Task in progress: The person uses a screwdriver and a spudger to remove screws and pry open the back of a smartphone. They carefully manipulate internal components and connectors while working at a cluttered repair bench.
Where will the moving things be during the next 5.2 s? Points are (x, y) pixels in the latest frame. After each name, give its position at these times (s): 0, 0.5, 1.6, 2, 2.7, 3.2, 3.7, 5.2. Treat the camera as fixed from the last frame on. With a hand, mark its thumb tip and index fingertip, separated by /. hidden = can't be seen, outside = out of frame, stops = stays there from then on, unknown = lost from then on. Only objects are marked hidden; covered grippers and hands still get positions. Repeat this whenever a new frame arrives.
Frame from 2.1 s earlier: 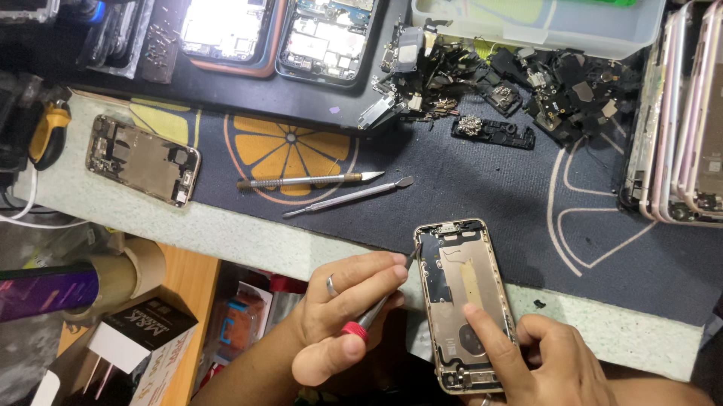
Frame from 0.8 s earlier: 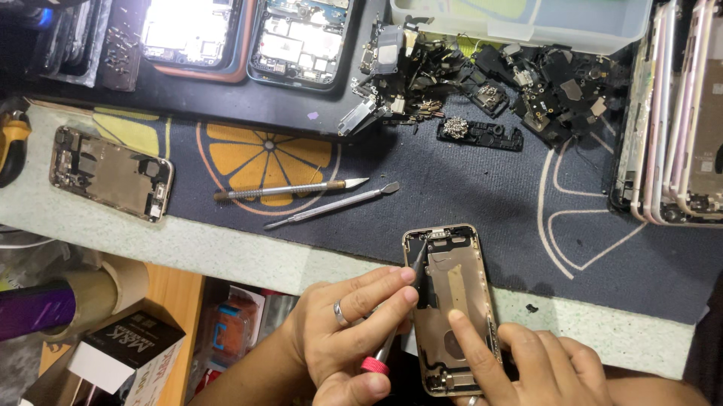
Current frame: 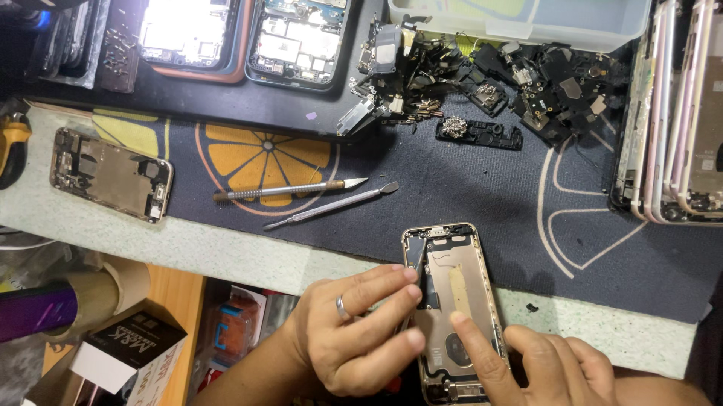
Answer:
gold phone back housing with yellow tape strip: (454, 314) (459, 312) (457, 308) (463, 303) (464, 302) (459, 295) (473, 268) (465, 254)
precision screwdriver with red cap: (409, 302) (395, 288) (415, 295) (432, 287) (433, 274) (424, 281) (283, 161) (275, 161)
metal craft knife with ribbed handle: (290, 189) (290, 189) (290, 189) (290, 189) (290, 189) (290, 189) (290, 189) (297, 151)
left hand: (403, 342)/(405, 327) (392, 301)/(372, 309) (426, 311)/(402, 310) (458, 301)/(427, 308) (455, 287)/(425, 295) (439, 302)/(407, 299) (272, 181)/(266, 178) (291, 163)/(304, 163)
right hand: (466, 361)/(468, 314) (465, 363)/(469, 310) (477, 361)/(472, 308) (477, 365)/(468, 310) (475, 366)/(472, 308) (480, 372)/(471, 302) (455, 357)/(484, 277) (459, 324)/(491, 270)

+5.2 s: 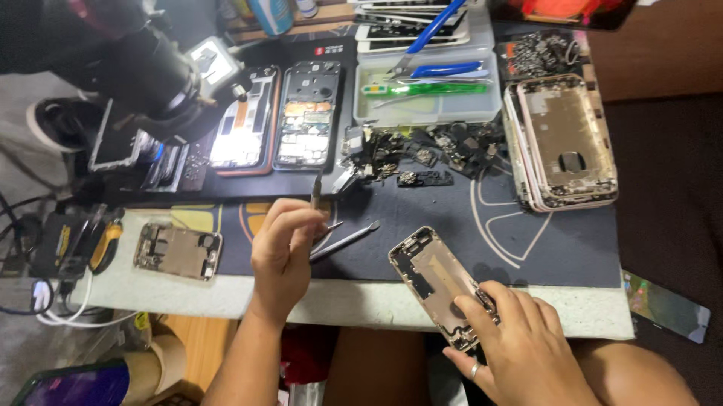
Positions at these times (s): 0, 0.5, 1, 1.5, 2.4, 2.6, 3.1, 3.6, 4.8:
gold phone back housing with yellow tape strip: (443, 286) (451, 276) (446, 274) (434, 265) (438, 262) (438, 263) (436, 261) (433, 263) (440, 267)
metal craft knife with ribbed handle: (315, 210) (326, 260) (326, 236) (352, 258) (409, 299) (413, 301) (349, 233) (341, 224) (338, 236)
left hand: (311, 220)/(319, 216) (344, 260)/(338, 233) (339, 238)/(343, 226) (380, 246)/(370, 240) (414, 289)/(413, 275) (416, 289)/(415, 277) (369, 235)/(360, 226) (363, 226)/(351, 218) (368, 235)/(354, 227)
right hand: (453, 350)/(464, 294) (477, 330)/(471, 285) (455, 306)/(481, 278) (436, 306)/(433, 240) (439, 304)/(437, 245) (440, 306)/(436, 246) (437, 304)/(436, 245) (429, 301)/(431, 234) (433, 226)/(432, 220)

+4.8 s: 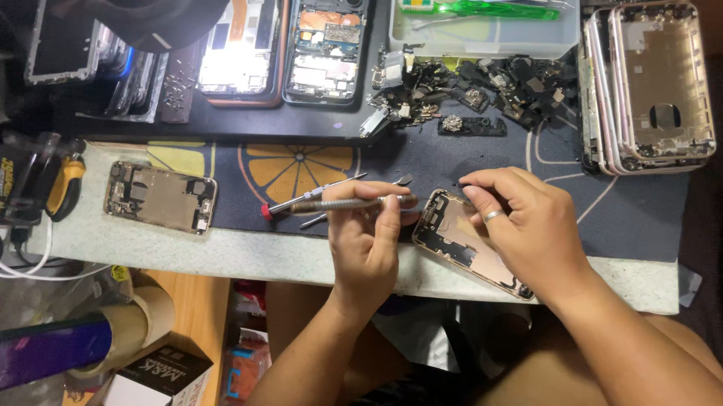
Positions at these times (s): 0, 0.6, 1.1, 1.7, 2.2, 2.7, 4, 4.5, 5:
gold phone back housing with yellow tape strip: (474, 245) (474, 245) (474, 245) (474, 246) (492, 268) (493, 267) (492, 258) stops
metal craft knife with ribbed handle: (358, 203) (366, 226) (377, 223) (373, 227) (359, 221) (378, 228) (425, 257) (370, 193) (367, 184)
left hand: (392, 202)/(375, 191) (397, 220)/(382, 206) (409, 215)/(397, 205) (405, 218)/(395, 213) (399, 218)/(382, 207) (417, 220)/(407, 210) (444, 230)/(438, 222) (402, 196)/(390, 186) (399, 189)/(385, 176)
right hand: (469, 192)/(466, 184) (479, 191)/(470, 185) (458, 103)/(464, 90) (487, 306)/(493, 235) (491, 327)/(500, 262) (490, 328)/(497, 262) (483, 312)/(488, 250) (483, 313)/(488, 250) (487, 313)/(494, 249)

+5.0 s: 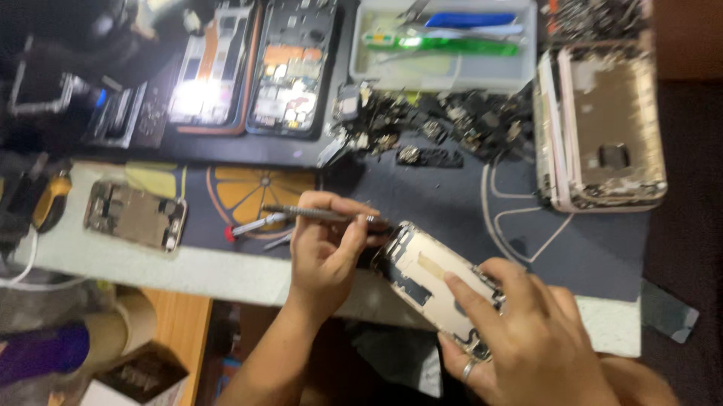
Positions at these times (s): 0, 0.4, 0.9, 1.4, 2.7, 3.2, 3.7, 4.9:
metal craft knife with ribbed handle: (330, 215) (328, 218) (323, 278) (350, 293) (322, 234) (319, 237) (322, 230) (351, 288)
left hand: (361, 220)/(347, 207) (358, 220)/(343, 209) (363, 255)/(347, 253) (384, 263)/(366, 261) (356, 233)/(342, 223) (357, 236)/(342, 228) (355, 233)/(340, 220) (388, 263)/(367, 257)

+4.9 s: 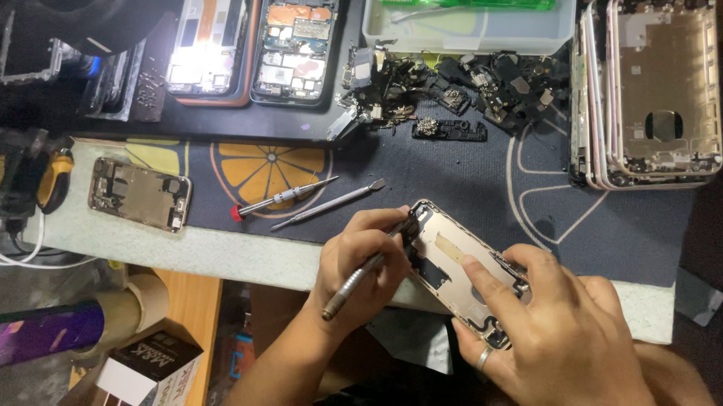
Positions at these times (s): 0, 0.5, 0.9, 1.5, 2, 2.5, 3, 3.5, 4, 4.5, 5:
metal craft knife with ribbed handle: (367, 267) (343, 214) (342, 186) (342, 197) (353, 232) (347, 178) (358, 199) (350, 253) (362, 254) (345, 202) (348, 191)
left hand: (407, 241)/(385, 235) (384, 210)/(364, 199) (377, 194)/(360, 181) (384, 199)/(367, 186) (394, 224)/(383, 219) (385, 192)/(367, 180) (390, 202)/(374, 188) (395, 230)/(381, 225) (407, 232)/(392, 225) (386, 207)/(372, 194) (386, 201)/(376, 190)

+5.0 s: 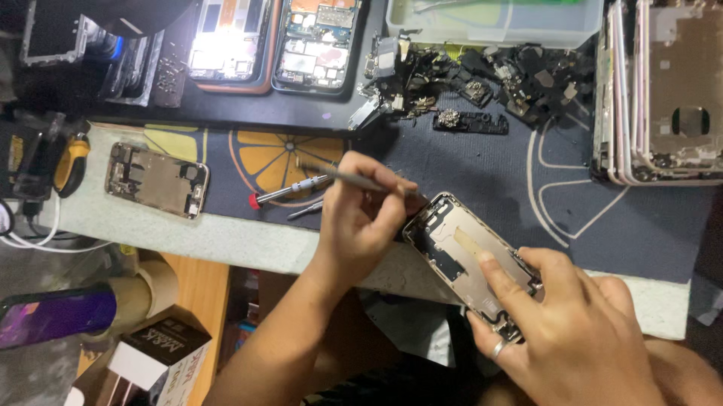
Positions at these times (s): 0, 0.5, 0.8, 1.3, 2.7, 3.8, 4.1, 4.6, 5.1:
gold phone back housing with yellow tape strip: (474, 266) (482, 285) (490, 300) (491, 305) (476, 290) (481, 292) (481, 294) (478, 278) (459, 270)
metal craft knife with ribbed handle: (361, 182) (403, 296) hidden hidden (436, 222) (437, 218) (445, 225) (446, 220) (429, 311)
left hand: (400, 193)/(390, 182) (425, 276)/(413, 265) (425, 274)/(423, 260) (426, 270)/(423, 263) (444, 275)/(431, 267) (442, 259)/(431, 250) (444, 271)/(432, 259) (435, 274)/(424, 264) (444, 288)/(438, 276)
right hand: (478, 329)/(487, 262) (491, 330)/(496, 276) (491, 337)/(502, 302) (503, 347)/(506, 310) (495, 309)/(488, 288) (499, 321)/(494, 296) (501, 326)/(496, 296) (491, 325)/(495, 279) (466, 331)/(473, 265)

